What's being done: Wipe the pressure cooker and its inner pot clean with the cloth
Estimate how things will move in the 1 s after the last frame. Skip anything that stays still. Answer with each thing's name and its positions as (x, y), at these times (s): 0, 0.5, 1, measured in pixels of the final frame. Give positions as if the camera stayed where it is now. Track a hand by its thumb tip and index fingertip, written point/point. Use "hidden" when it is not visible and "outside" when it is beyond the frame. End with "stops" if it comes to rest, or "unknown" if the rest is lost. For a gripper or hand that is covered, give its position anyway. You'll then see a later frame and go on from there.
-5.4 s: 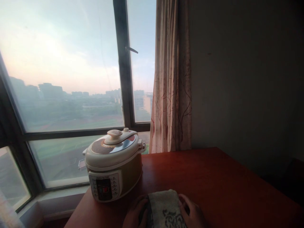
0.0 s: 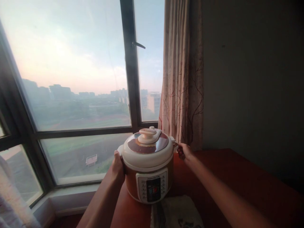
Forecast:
white and brown pressure cooker: (148, 166) (164, 164) (163, 164)
left hand: (118, 149)/(126, 155) (136, 146)/(142, 149) (136, 152)/(139, 153)

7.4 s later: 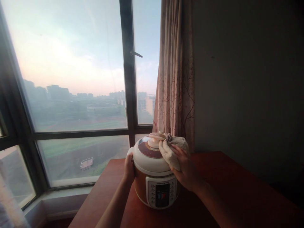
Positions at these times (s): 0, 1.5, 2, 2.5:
patterned beige cloth: (172, 151) (157, 164) (144, 142) (151, 164)
right hand: (171, 165)/(165, 146) (148, 198)/(141, 169) (128, 155)/(130, 147) (143, 194)/(138, 171)

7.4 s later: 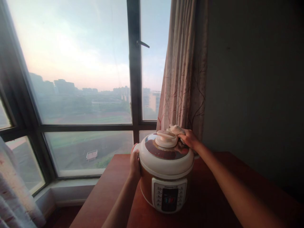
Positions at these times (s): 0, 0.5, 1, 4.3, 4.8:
patterned beige cloth: (177, 130) (175, 129) (161, 130) (182, 153) (139, 158)
right hand: (177, 135)/(175, 135) (173, 125)/(170, 129) (142, 136)/(144, 133) (171, 168)/(171, 150) (156, 164)/(136, 144)

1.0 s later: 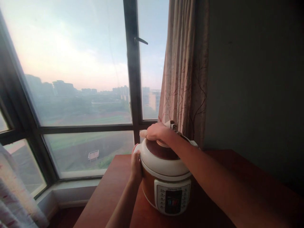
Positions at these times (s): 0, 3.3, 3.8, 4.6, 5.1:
patterned beige cloth: (162, 130) (185, 153) (140, 162) (153, 148) (156, 136)
left hand: (139, 150)/(138, 145) (144, 167)/(148, 166) (135, 160)/(136, 149) (162, 167)/(164, 150) unknown
right hand: (143, 137)/(144, 133) (174, 170)/(174, 150) (159, 170)/(136, 146) (183, 134)/(183, 134) (190, 136)/(184, 137)

